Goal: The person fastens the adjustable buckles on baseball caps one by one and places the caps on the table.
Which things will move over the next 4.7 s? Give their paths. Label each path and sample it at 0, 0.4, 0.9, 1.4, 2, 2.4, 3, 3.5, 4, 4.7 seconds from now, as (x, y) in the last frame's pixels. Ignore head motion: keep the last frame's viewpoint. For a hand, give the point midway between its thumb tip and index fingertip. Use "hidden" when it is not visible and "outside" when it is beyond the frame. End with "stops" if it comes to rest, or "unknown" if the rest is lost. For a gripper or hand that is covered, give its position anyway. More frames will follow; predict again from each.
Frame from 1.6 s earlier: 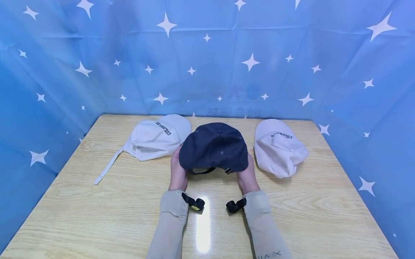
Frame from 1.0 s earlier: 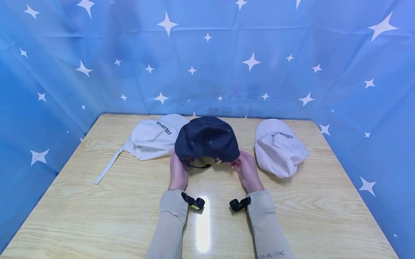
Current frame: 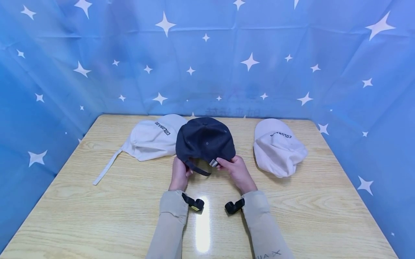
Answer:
navy baseball cap: (206, 141) (208, 140) (212, 140) (213, 140) (210, 136) (205, 134) (204, 131) (205, 130) (204, 131) (206, 128)
left hand: (193, 157) (211, 163) (221, 175) (219, 174) (211, 164) (203, 158) (209, 154) (215, 152) (214, 154) (211, 150)
right hand: (223, 160) (227, 157) (232, 153) (235, 152) (233, 152) (230, 154) (224, 153) (222, 152) (221, 153) (226, 149)

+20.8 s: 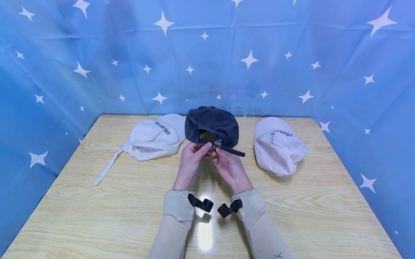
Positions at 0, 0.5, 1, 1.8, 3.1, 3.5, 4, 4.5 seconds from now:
navy baseball cap: (211, 127) (212, 126) (213, 126) (214, 127) (212, 128) (215, 131) (214, 140) (215, 142)
left hand: (215, 144) (216, 144) (216, 144) (218, 146) (204, 138) (201, 137) (198, 143) (197, 147)
right hand: (222, 148) (223, 147) (226, 146) (229, 145) (241, 137) (245, 138) (241, 144) (242, 145)

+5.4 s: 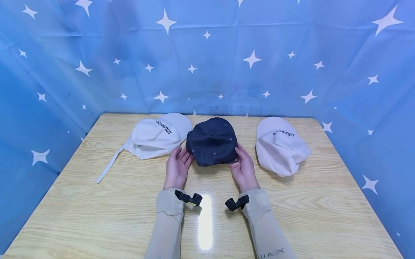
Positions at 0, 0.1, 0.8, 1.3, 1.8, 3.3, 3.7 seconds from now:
navy baseball cap: (212, 142) (212, 142) (212, 145) (211, 145) (210, 145) (192, 144) (184, 144)
white baseball cap with black lettering: (158, 137) (158, 137) (158, 137) (156, 135) (157, 136) (141, 132) (130, 135)
left hand: (185, 147) (185, 147) (177, 147) (170, 148) (172, 148) (140, 141) (129, 137)
right hand: (241, 145) (241, 145) (241, 144) (239, 144) (238, 144) (218, 145) (210, 145)

